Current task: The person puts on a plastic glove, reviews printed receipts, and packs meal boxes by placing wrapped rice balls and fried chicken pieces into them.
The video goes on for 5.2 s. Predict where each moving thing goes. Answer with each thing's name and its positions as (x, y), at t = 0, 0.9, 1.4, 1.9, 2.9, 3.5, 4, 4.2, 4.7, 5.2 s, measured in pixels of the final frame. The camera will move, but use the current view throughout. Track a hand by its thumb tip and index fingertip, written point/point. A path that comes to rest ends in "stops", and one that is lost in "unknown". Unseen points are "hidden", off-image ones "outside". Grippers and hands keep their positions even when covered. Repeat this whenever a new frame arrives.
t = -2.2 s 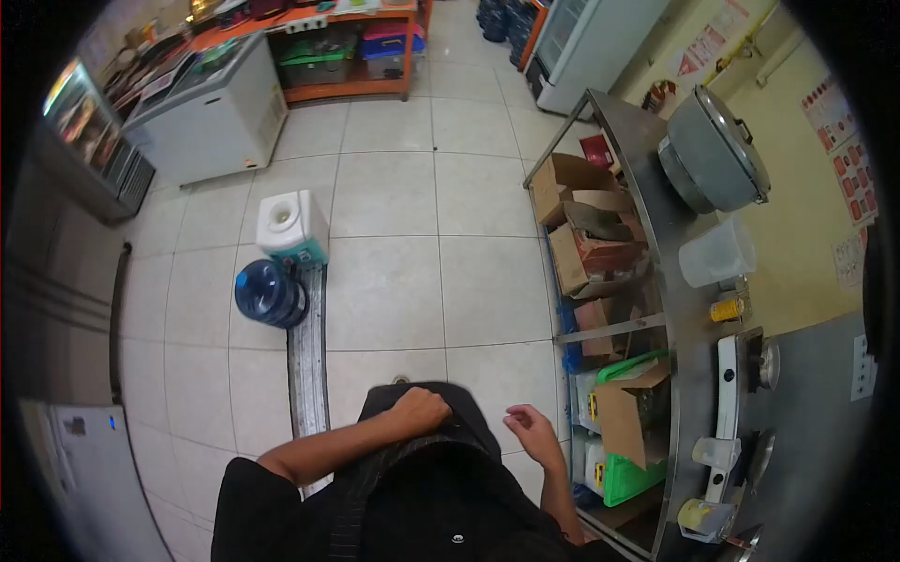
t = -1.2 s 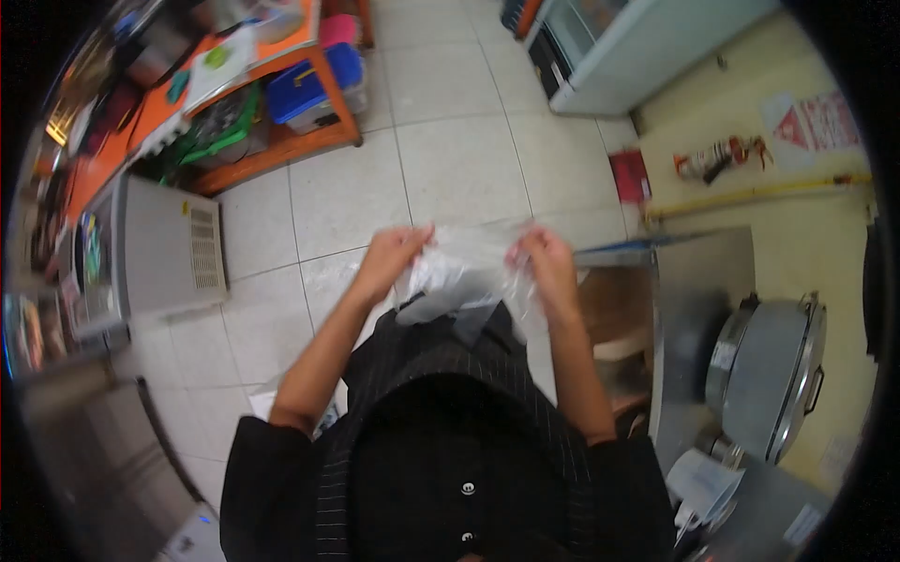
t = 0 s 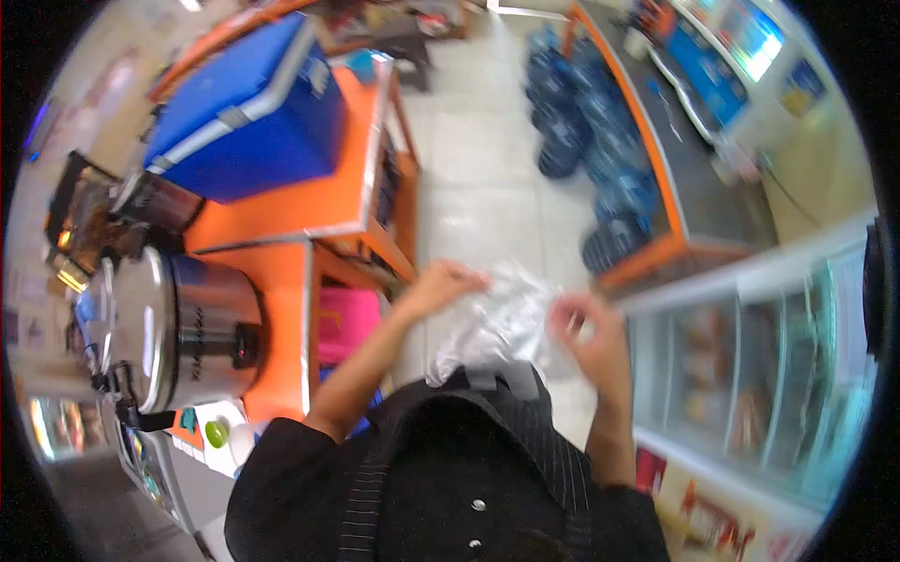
printed order receipt: hidden hidden hidden hidden (63, 199) (63, 199) (63, 199) (63, 199) (63, 199) (81, 186)
left hand: (482, 282)/(482, 282) (448, 21)/(448, 26) (398, 3)/(395, 5) outside (226, 62)/(227, 66) (166, 95)/(171, 95) (136, 139)/(137, 136) (132, 146)/(134, 144) (83, 163)/(84, 166) (69, 171)/(68, 175)
right hand: (555, 322)/(557, 307) (470, 14)/(472, 16) outside/(399, 3) (335, 13)/(331, 20) (232, 77)/(224, 85) (164, 117)/(164, 124) (125, 124)/(129, 124) (116, 137)/(120, 137) (67, 186)/(67, 193) (78, 169)/(78, 173)

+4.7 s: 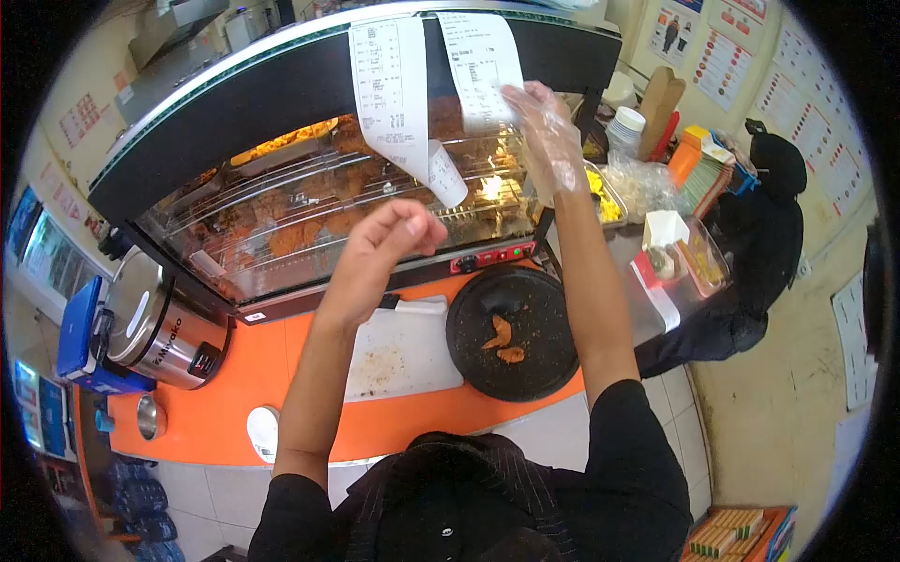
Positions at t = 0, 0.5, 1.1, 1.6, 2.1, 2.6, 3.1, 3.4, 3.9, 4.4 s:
printed order receipt: (482, 70) (497, 188) (443, 238) (394, 267) (374, 314) (390, 352) (470, 410) (476, 460) (425, 496) (473, 512)
left hand: (420, 222)/(434, 226) (490, 94)/(513, 91) (378, 142)/(387, 91) (318, 206)/(328, 180) (306, 241)/(319, 219) (336, 281)/(358, 254) (468, 400)/(484, 369) (494, 424)/(498, 409) (420, 506)/(411, 503) (464, 504)/(453, 512)
right hand: (506, 93)/(512, 98) (525, 180)/(518, 177) (447, 280)/(454, 267) (394, 327)/(400, 313) (378, 387)/(381, 383) (402, 417)/(399, 421) (502, 471)/(490, 475) (531, 502)/(525, 510) (597, 418)/(593, 423) (630, 353)/(624, 356)

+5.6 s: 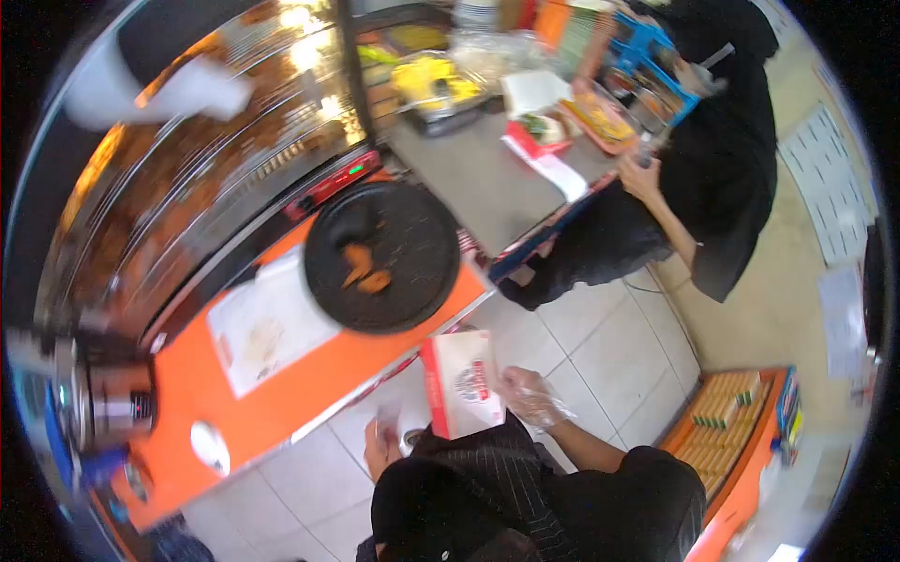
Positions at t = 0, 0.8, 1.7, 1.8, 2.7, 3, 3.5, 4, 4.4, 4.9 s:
printed order receipt: (387, 420) hidden hidden hidden (138, 494) (123, 479) (111, 471) (112, 467) (145, 477) (161, 491)
red and white meal box: (463, 382) (219, 427) (190, 449) (188, 435) (174, 391) (174, 391) (171, 397) (169, 400) (146, 408) (146, 408)
sliding glass warmer door: hidden (132, 259) (132, 259) (132, 259) (110, 283) (112, 293) stops
left hand: (391, 426)/(382, 418) (232, 454)/(199, 437) (151, 473)/(159, 457) (150, 464)/(159, 454) (128, 493)/(125, 483) (116, 484)/(118, 476) (106, 479)/(107, 468) (107, 476)/(107, 464) (137, 482)/(142, 471) (161, 500)/(166, 491)
right hand: (498, 386)/(508, 385) (220, 462)/(220, 436) (183, 436)/(186, 425) (183, 427)/(187, 419) (98, 315)/(111, 304) (130, 384)/(118, 363) (186, 420)/(186, 415) (184, 419)/(178, 409) (73, 346)/(71, 320) (85, 326)/(90, 308)

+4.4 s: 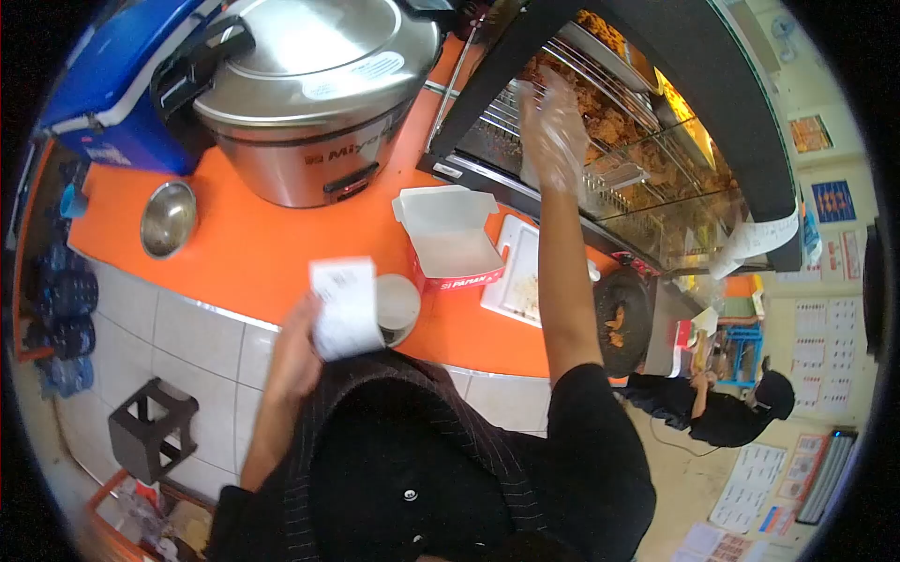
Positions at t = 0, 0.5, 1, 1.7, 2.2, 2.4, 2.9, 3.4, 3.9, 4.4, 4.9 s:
printed order receipt: (346, 306) (319, 330) (438, 307) (440, 312) (434, 295) (448, 272) (405, 245) (252, 241) (121, 197) (60, 215) (57, 182)
red and white meal box: (450, 242) (450, 242) (457, 244) (482, 259) (476, 247) stops
fried chicken piece: hidden (542, 88) (469, 261) (485, 280) (481, 287) stops
left hand: (309, 297)/(330, 286) (315, 347)/(320, 332) (435, 320)/(436, 294) (440, 324)/(432, 304) (438, 288)/(439, 288) (445, 239)/(451, 238) (388, 152)/(432, 144) (191, 143)/(236, 122) (90, 142)/(119, 116) (47, 160)/(67, 153) (51, 139)/(76, 116)
right hand: (529, 91)/(553, 77) (545, 105)/(558, 106) (482, 278)/(488, 269) (484, 289)/(503, 277) (553, 292)/(548, 292) (522, 282)/(506, 275) (432, 292)/(427, 287) (436, 255)/(428, 274) (257, 202)/(265, 225) (214, 193)/(220, 206) (81, 161)/(101, 141)

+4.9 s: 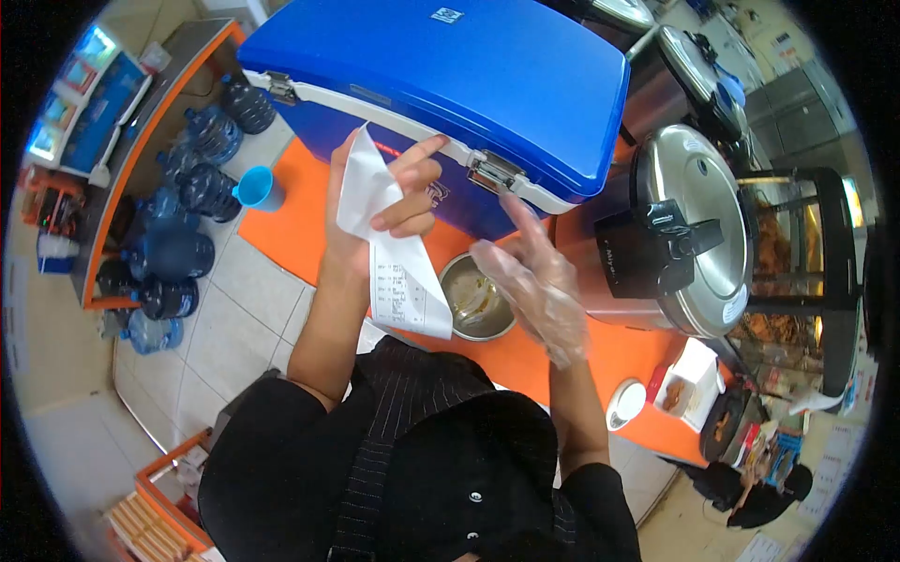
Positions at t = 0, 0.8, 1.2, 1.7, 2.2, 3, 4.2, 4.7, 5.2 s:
printed order receipt: (390, 239) (346, 72) (347, 56) (352, 35) (362, 98) (449, 392) (649, 369) (665, 453) (697, 461)
red and white meal box: (689, 386) (689, 386) (689, 386) (689, 386) (689, 386) (689, 386) (692, 381) (711, 453) (749, 426)
fried chicken piece: (674, 395) (674, 395) (674, 395) (674, 395) (674, 395) (674, 395) (674, 395) (696, 459) (742, 436)
wrapped rice ball: hidden (489, 107) (489, 107) (499, 84) (524, 117) (669, 397) (659, 388) (691, 460) (745, 430)
blue cooler lid: (450, 77) (470, 7) (483, 2) (618, 39) outside (510, 58) stops
left hand: (357, 133)/(450, 135) outside outside outside outside (483, 316)/(532, 309) (679, 369)/(656, 368) (700, 446)/(690, 444) (725, 446)/(722, 445)
right hand: (495, 252)/(509, 222) (509, 104)/(512, 106) (503, 98)/(507, 95) (493, 78)/(499, 80) (535, 111)/(543, 104) (683, 401)/(684, 401) (675, 403)/(684, 397) (707, 465)/(701, 457) (747, 450)/(745, 445)

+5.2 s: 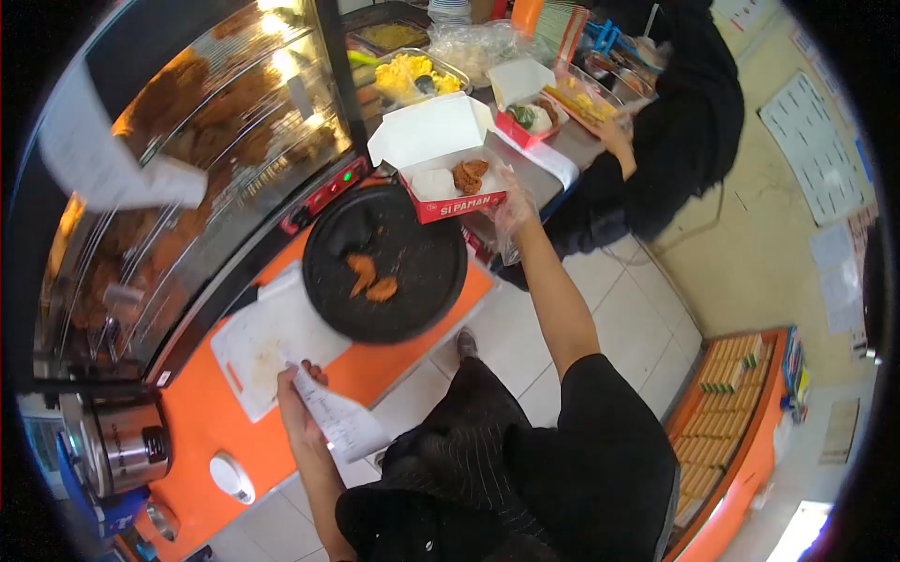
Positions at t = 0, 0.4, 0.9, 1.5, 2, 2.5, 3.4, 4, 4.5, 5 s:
printed order receipt: (335, 414) (483, 237) (488, 211) stops
red and white meal box: (443, 162) (468, 115) hidden hidden (466, 124) stops
fried chicken piece: (470, 176) (485, 122) hidden hidden hidden (486, 134) stops
wrapped rice ball: (432, 185) (465, 130) hidden hidden hidden (461, 145) stops
small black scoop: (425, 84) hidden hidden hidden hidden hidden (421, 52) (421, 68) (427, 68) hidden
left hand: (299, 365)/(309, 359) (468, 207)/(449, 198) (465, 174)/(442, 168) (599, 168)/(608, 186) (607, 167)/(626, 168) (533, 208)/(564, 230) (471, 298)/(475, 304) (407, 107)/(405, 115) (391, 84)/(396, 105) (398, 75)/(402, 96)
right hand: (504, 167)/(497, 166) (493, 147)/(494, 131) (482, 151)/(488, 149) (541, 208)/(540, 205) (547, 224)/(546, 220) (512, 159)/(517, 168) (437, 64)/(436, 58) (429, 73)/(426, 69) (435, 77)/(432, 75) (428, 103)/(421, 98)

